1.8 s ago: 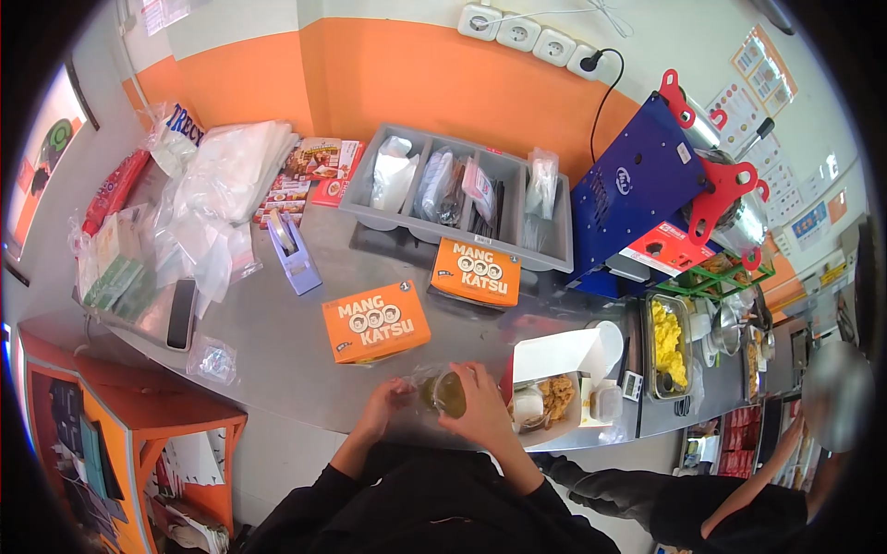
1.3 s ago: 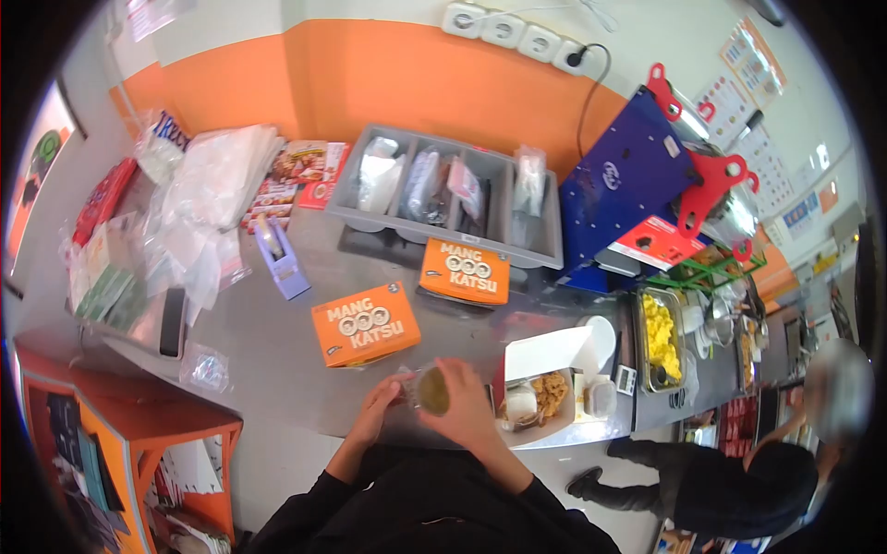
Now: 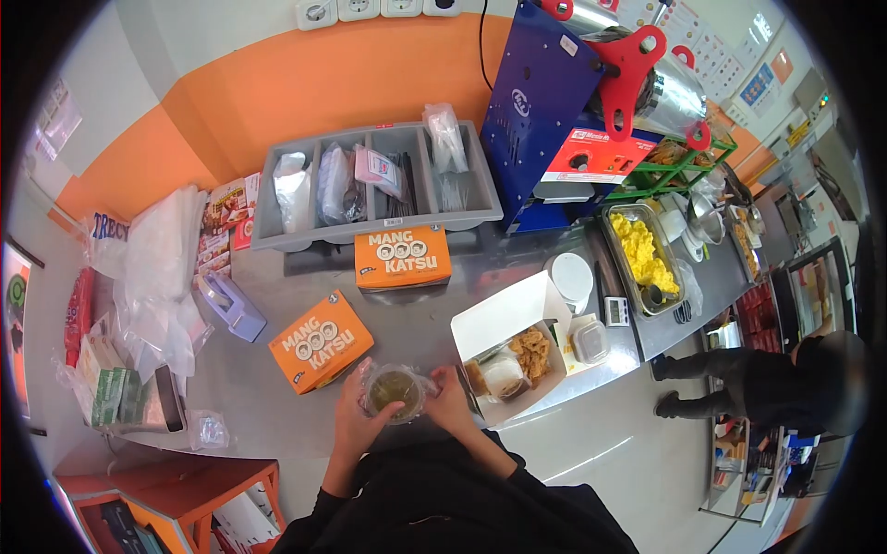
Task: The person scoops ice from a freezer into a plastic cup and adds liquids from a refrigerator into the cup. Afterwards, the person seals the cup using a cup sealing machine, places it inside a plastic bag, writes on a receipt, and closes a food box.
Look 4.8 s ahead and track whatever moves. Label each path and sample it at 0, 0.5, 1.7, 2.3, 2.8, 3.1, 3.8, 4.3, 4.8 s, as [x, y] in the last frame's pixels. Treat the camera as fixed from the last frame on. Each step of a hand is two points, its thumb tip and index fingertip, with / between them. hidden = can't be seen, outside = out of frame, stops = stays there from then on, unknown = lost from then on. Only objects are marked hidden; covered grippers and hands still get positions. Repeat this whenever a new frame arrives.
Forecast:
sealed plastic cup of yellowish drink: [394, 393] [388, 397] [380, 400] stops
clear plastic cup bag: [395, 392] [389, 397] [379, 399] [359, 415] [372, 398] stops
left hand: [401, 406]/[365, 362] [396, 409]/[361, 362] [373, 398]/[354, 385] [379, 413]/[384, 391] [370, 396]/[380, 390] [372, 392]/[372, 387] [366, 402]/[368, 396] [364, 409]/[362, 399] [358, 419]/[359, 414]
right hand: [421, 391]/[428, 379] [421, 393]/[428, 387] [400, 410]/[409, 380] [365, 416]/[343, 381] [383, 388]/[384, 382] [387, 398]/[390, 395] [376, 396]/[370, 384] [376, 380]/[378, 378] [387, 373]/[388, 375]

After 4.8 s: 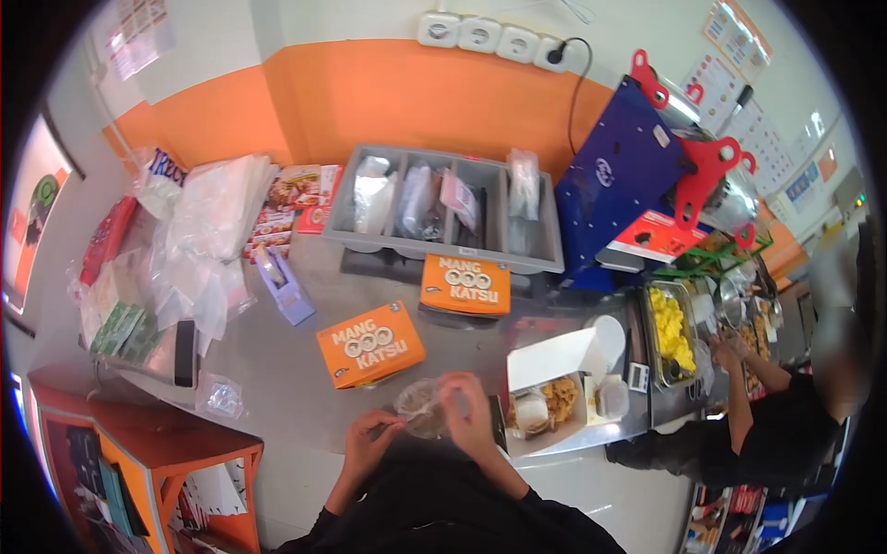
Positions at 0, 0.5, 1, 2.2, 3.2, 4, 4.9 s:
sealed plastic cup of yellowish drink: [423, 410] [411, 411] [403, 403] [398, 390] stops
clear plastic cup bag: [421, 409] [404, 409] [400, 399] [397, 391] stops
orange Mang Katsu box: [370, 346] [370, 346] [373, 289] [368, 282] stops
white paper receipt: hidden hidden hidden [536, 435] [528, 438] stops
black pen: [625, 355] [625, 355] [625, 355] [625, 355] [684, 362] [547, 442] [553, 444]
left hand: [398, 425]/[399, 421] [357, 414]/[343, 394] [341, 317]/[331, 317] [492, 400]/[478, 387] [524, 454]/[510, 426] [516, 450]/[502, 424] [517, 450]/[503, 424]
right hand: [444, 388]/[443, 390] [424, 414]/[434, 403] [408, 426]/[418, 396] [552, 444]/[556, 433] [671, 356]/[672, 356] [524, 424]/[525, 433] [532, 423]/[529, 432]

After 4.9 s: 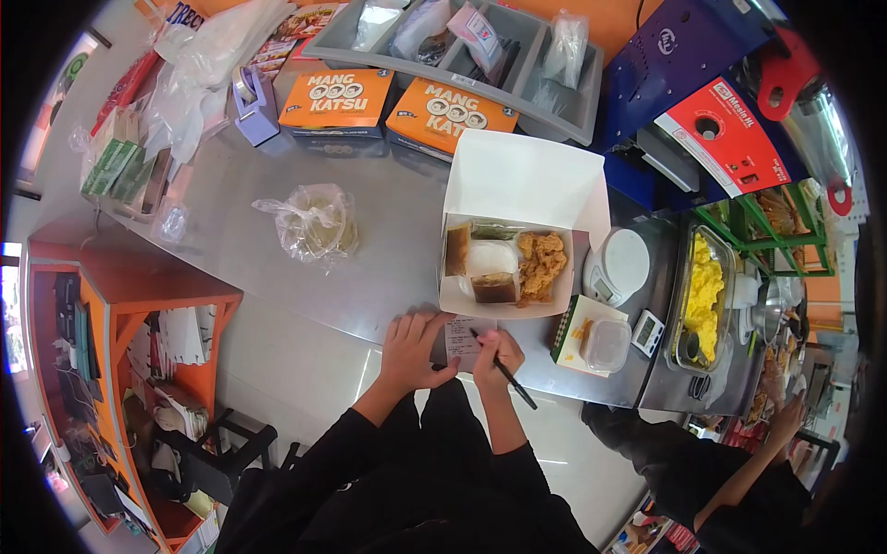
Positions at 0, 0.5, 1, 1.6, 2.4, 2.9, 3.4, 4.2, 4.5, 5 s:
black pen: [504, 370] [487, 379] [514, 369] [519, 379] [518, 382] [506, 384] [519, 387] [488, 391] [490, 389] [659, 357]
left hand: [456, 360]/[447, 316] [455, 361]/[442, 313] [456, 362]/[443, 312] [452, 366]/[445, 314] [449, 366]/[444, 314] [455, 365]/[445, 313] [455, 365]/[444, 314] [454, 364]/[445, 313] [455, 366]/[445, 314] [416, 347]/[407, 306]
right hand: [487, 330]/[481, 341] [458, 333]/[468, 347] [489, 330]/[486, 339] [490, 335]/[484, 357] [494, 336]/[484, 351] [481, 343]/[477, 356] [493, 345]/[485, 358] [461, 345]/[462, 362] [459, 344]/[466, 358] [648, 352]/[646, 374]

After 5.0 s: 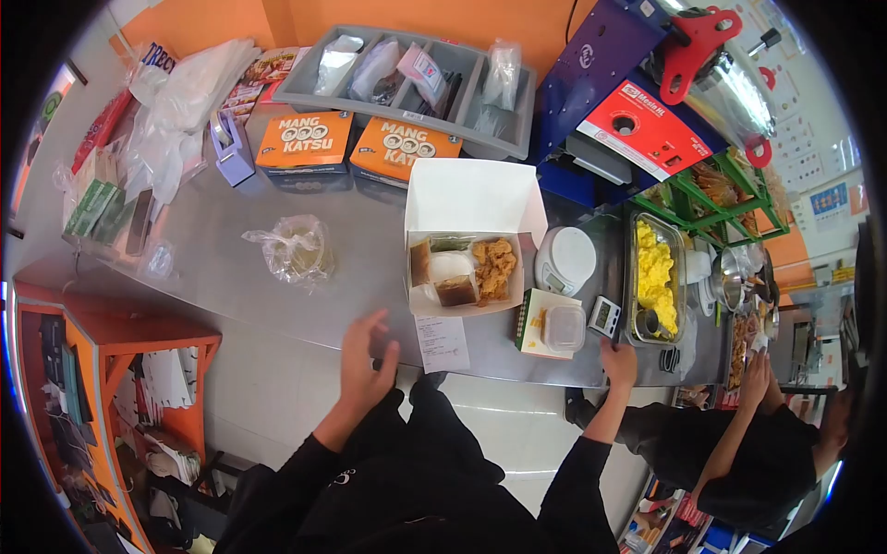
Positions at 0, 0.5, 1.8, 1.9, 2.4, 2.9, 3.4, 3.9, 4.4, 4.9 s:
black pen: [617, 332] hidden [589, 299] stops
red and white food box with chicken and rice: [466, 260] [467, 259] [451, 259] [451, 259] [451, 259] [451, 258] [450, 253] [446, 254] [439, 256] [438, 252]
left hand: [394, 345]/[383, 309] [426, 183]/[411, 157] [403, 252]/[406, 230] [403, 254]/[405, 232] [400, 264]/[401, 224] [398, 277]/[381, 235] [404, 257]/[388, 231] [401, 227]/[395, 212] [397, 260]/[399, 227] [400, 285]/[417, 236]
right hand: [607, 332]/[610, 352] [581, 242]/[596, 232] [504, 265]/[500, 232] [503, 269]/[499, 233] [499, 277]/[503, 228] [498, 278]/[500, 227] [498, 281]/[500, 231] [502, 271]/[497, 230] [487, 312]/[501, 239] [474, 295]/[492, 242]

